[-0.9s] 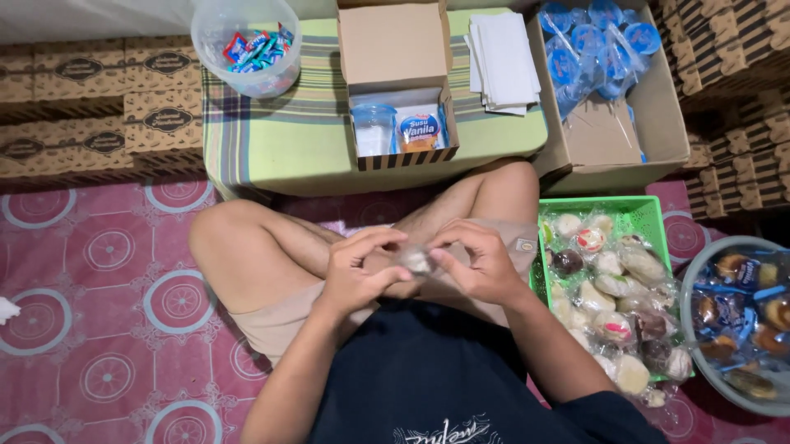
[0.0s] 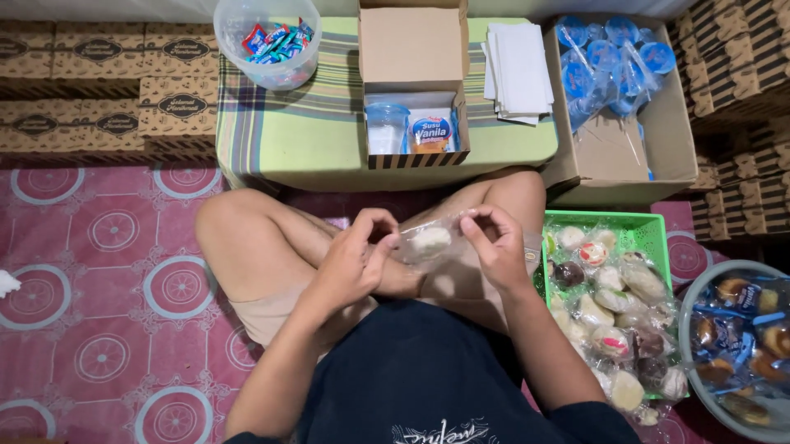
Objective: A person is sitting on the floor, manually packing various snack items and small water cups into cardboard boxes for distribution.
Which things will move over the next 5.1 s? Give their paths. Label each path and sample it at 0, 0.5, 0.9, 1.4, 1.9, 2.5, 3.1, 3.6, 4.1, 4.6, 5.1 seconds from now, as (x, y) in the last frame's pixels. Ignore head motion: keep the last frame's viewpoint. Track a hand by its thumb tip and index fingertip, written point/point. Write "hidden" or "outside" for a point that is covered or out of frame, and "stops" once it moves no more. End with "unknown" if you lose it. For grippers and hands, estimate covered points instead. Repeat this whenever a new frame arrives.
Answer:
plastic-wrapped round white pastry: (431, 239) (405, 225) (403, 228) (333, 196) (383, 238) (405, 241) (394, 229) (414, 184) (425, 102) (428, 112) (425, 108)
left hand: (396, 234)/(397, 227) (389, 214)/(401, 208) (386, 226)/(389, 213) (349, 207)/(336, 184) (374, 227)/(367, 202) (378, 232)/(372, 195) (376, 212)/(363, 188) (394, 155)/(386, 141) (405, 74)/(404, 57) (423, 138)/(423, 101) (421, 121)/(412, 104)
right hand: (463, 223)/(462, 219) (410, 258)/(431, 244) (431, 231)/(433, 229) (438, 226)/(450, 210) (411, 236)/(409, 234) (432, 213)/(426, 210) (439, 209)/(435, 211) (454, 160)/(458, 159) (453, 77)/(465, 71) (439, 105)/(447, 92) (445, 111)/(444, 98)

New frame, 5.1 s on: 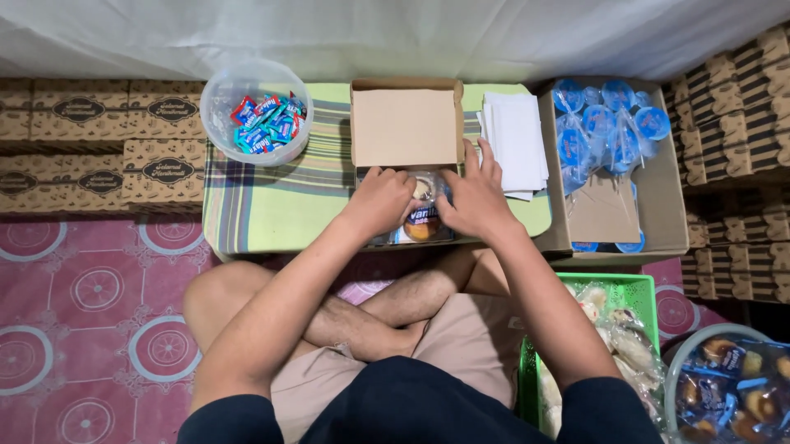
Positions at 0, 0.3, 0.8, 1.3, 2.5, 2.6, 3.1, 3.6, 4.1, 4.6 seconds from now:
brown patterned cardboard snack box: (407, 164) (407, 164) (407, 164) (407, 164) (407, 164) (407, 164) (407, 164) (407, 164) (413, 171) (417, 177)
left hand: (418, 202)/(409, 181) (407, 193)/(403, 178) (263, 113)/(265, 108) (264, 99)/(274, 88) (420, 224)/(421, 207) (421, 225)/(414, 202) (414, 217)/(408, 201) (328, 150)/(334, 148) (375, 149)/(367, 153) (365, 173)/(361, 159)
right hand: (443, 197)/(443, 177) (455, 186)/(454, 167) (498, 195)/(504, 195) (501, 198)/(508, 187) (445, 220)/(446, 201) (445, 221)/(445, 201) (447, 223)/(449, 207) (496, 153)/(491, 146) (456, 150)/(454, 149) (467, 176)/(466, 154)

